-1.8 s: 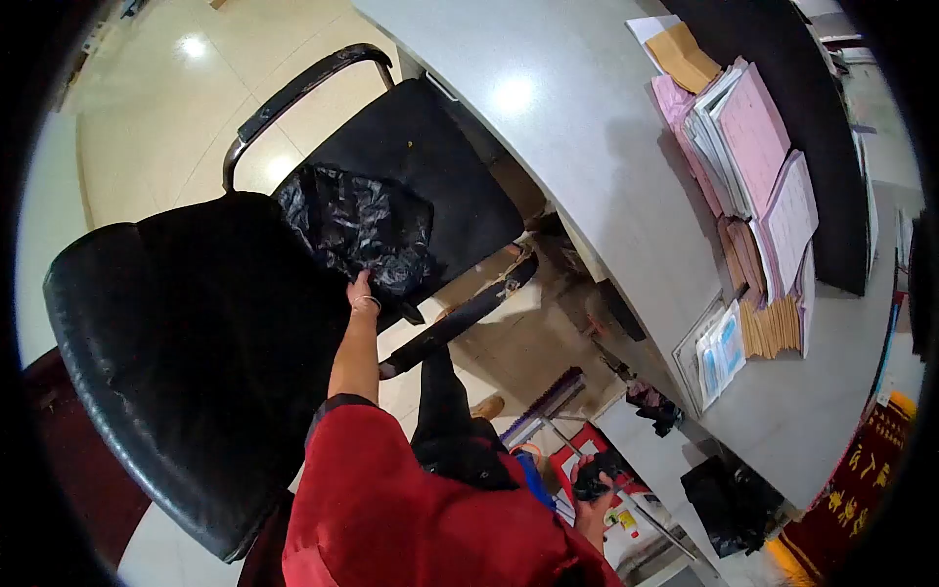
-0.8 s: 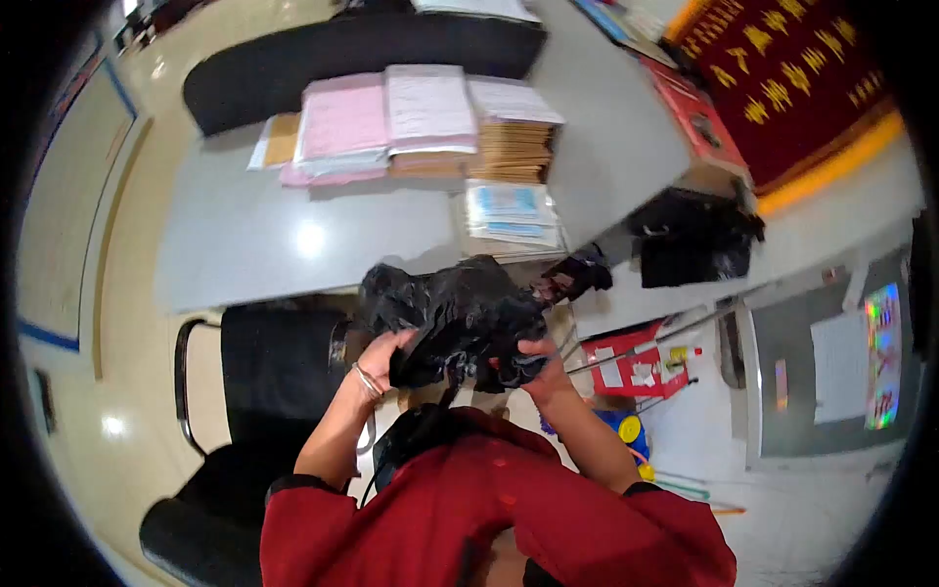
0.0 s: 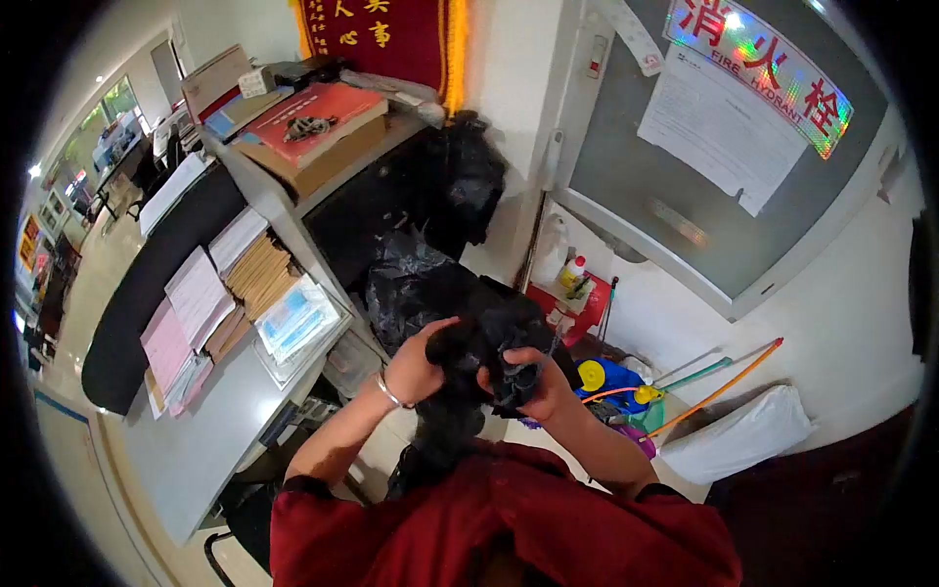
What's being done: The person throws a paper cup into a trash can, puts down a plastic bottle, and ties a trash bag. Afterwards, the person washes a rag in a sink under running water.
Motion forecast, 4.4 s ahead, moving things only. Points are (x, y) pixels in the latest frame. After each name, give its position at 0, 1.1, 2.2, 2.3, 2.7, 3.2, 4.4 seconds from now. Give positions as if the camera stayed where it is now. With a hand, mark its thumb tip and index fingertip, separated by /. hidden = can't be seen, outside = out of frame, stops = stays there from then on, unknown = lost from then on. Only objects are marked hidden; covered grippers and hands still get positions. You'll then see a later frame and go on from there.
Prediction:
black plastic trash bag: (440, 330) (502, 247) (470, 236) (463, 232) (482, 204) (471, 203) (474, 213)
dark blue-gray rag: (514, 374) (546, 247) (499, 224) (503, 218) (505, 209) (515, 219) (537, 253)
left hand: (453, 366)/(463, 322) (504, 178)/(527, 191) (496, 181)/(496, 184) (492, 172)/(495, 168) (478, 133)/(479, 127) (473, 114)/(476, 102) (478, 124)/(484, 117)
right hand: (511, 353)/(493, 331) (546, 266)/(536, 235) (496, 240)/(499, 209) (493, 233)/(499, 204) (495, 223)/(505, 199) (503, 228)/(514, 209) (527, 259)/(536, 246)

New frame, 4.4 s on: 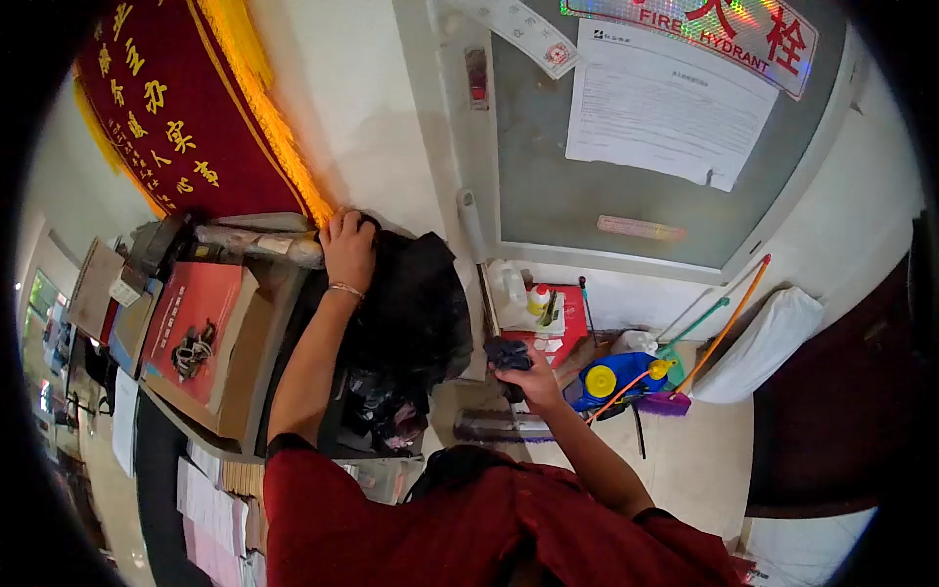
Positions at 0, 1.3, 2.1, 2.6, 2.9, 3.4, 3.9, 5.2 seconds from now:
black plastic trash bag: (411, 301) (462, 315) (462, 315) (462, 315) (462, 315) (462, 315) (462, 315) hidden
dark blue-gray rag: (508, 360) (687, 553) (645, 547) outside outside outside outside outside
right hand: (500, 375)/(502, 350) (692, 562)/(704, 552) (651, 546)/(652, 556) outside outside outside outside outside

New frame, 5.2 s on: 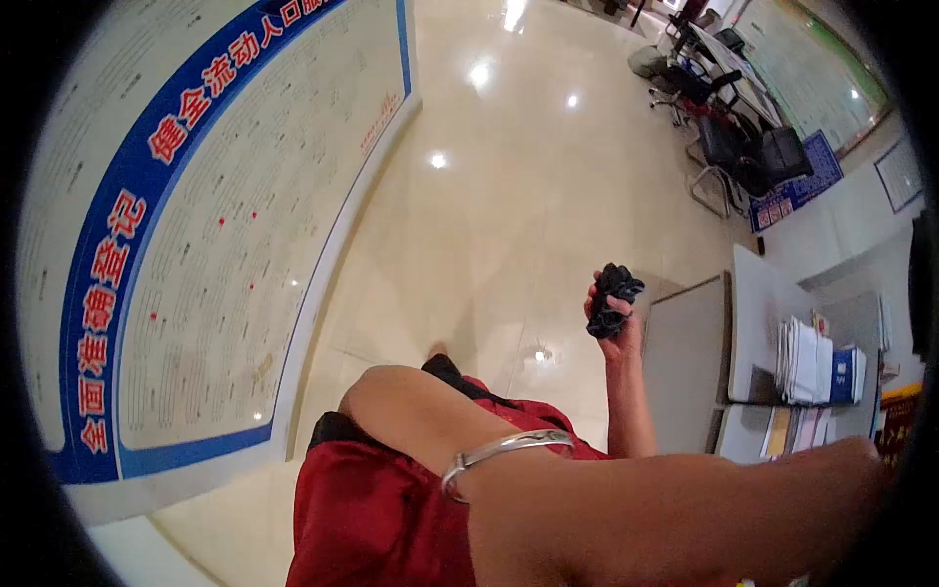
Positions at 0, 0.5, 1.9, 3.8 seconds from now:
dark blue-gray rag: (612, 298) (612, 161) outside outside
left hand: (745, 586)/(757, 583) outside outside outside
right hand: (613, 296)/(611, 268) (612, 156)/(616, 151) outside outside

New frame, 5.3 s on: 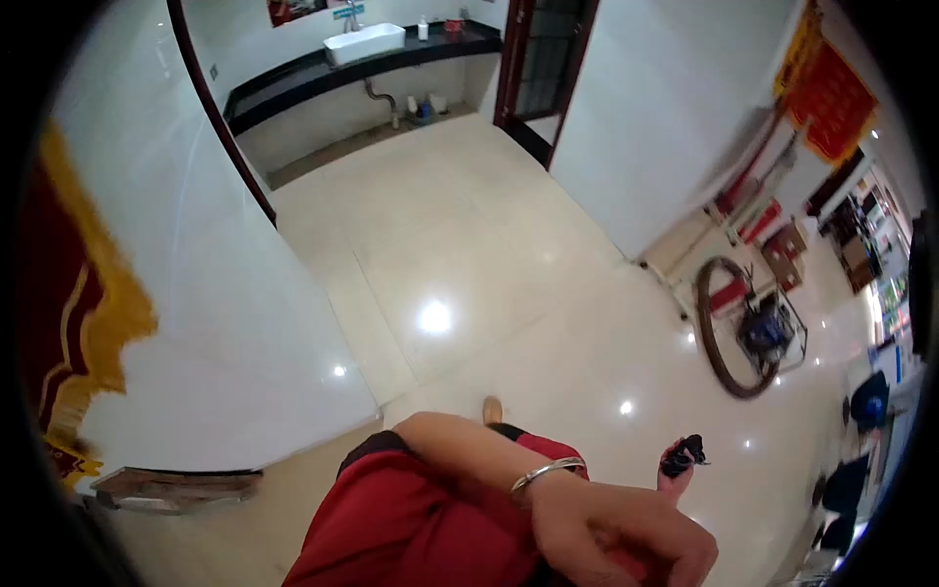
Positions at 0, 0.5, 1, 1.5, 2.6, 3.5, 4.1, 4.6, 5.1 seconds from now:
dark blue-gray rag: (681, 455) (549, 128) (572, 124) (446, 34) (357, 24) (356, 31) stops
left hand: outside (501, 31)/(517, 25) (485, 17)/(490, 16) (431, 19)/(433, 19) (354, 23)/(356, 24) (352, 29)/(353, 29) (353, 35)/(356, 36) (349, 41)/(353, 41) (358, 33)/(360, 35)
right hand: (684, 451)/(686, 441) (545, 127)/(544, 121) (569, 121)/(569, 122) (444, 32)/(441, 34) (365, 24)/(365, 20) (360, 26)/(359, 24) (349, 27)/(350, 30) stops

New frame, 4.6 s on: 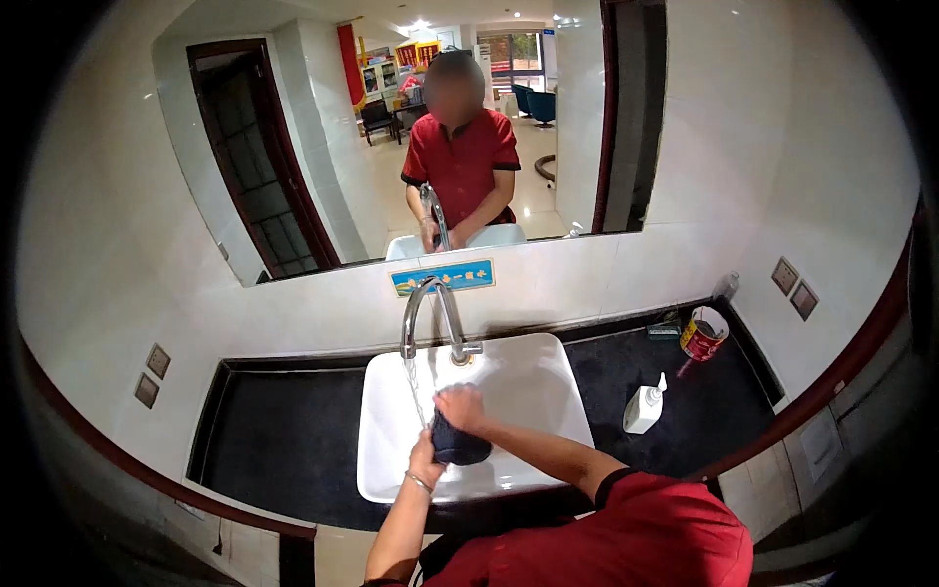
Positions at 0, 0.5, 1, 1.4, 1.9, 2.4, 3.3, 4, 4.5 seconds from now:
dark blue-gray rag: (461, 437) (453, 441) (465, 422) (444, 446) (430, 437) (429, 445) (444, 443) (448, 438) (437, 420)
left hand: (425, 429)/(439, 428) (449, 424)/(459, 422) (442, 431)/(434, 421) (434, 431)/(427, 431) (425, 419)/(436, 410) (405, 430)/(428, 423) (427, 424)/(432, 409) (438, 434)/(436, 427) (426, 401)/(440, 400)
right hand: (437, 395)/(446, 399) (430, 420)/(437, 420) (430, 401)/(442, 404) (432, 438)/(440, 435) (456, 403)/(455, 418) (415, 433)/(425, 421) (448, 435)/(450, 433) (446, 421)/(449, 415) (654, 361)/(661, 364)

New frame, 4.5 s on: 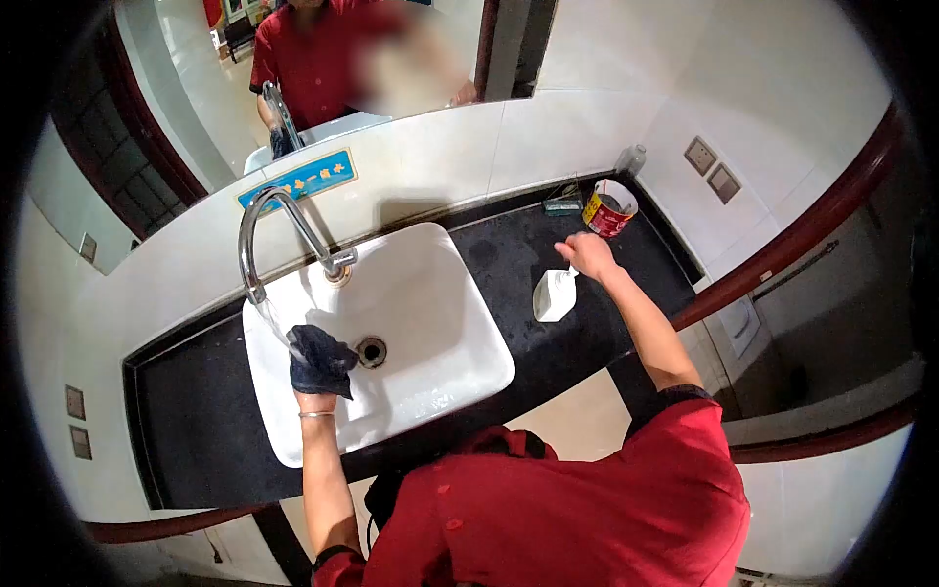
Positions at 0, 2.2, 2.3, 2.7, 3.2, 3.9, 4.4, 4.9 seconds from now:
dark blue-gray rag: (321, 361) (321, 379) (319, 391) (346, 370) (339, 384) (337, 382) (320, 350) (346, 359)
left hand: (303, 341)/(318, 336) (306, 368)/(316, 359) (315, 370)/(321, 363) (334, 349)/(351, 347) (316, 364)/(330, 363) (310, 374)/(308, 367) (289, 348)/(302, 333) (313, 341)/(328, 336)
right hand: (560, 244)/(569, 246) (331, 338)/(331, 343) (314, 389)/(323, 372) (340, 339)/(342, 349) (328, 372)/(331, 358) (368, 373)/(367, 365) (552, 242)/(566, 252) (559, 244)/(563, 255)

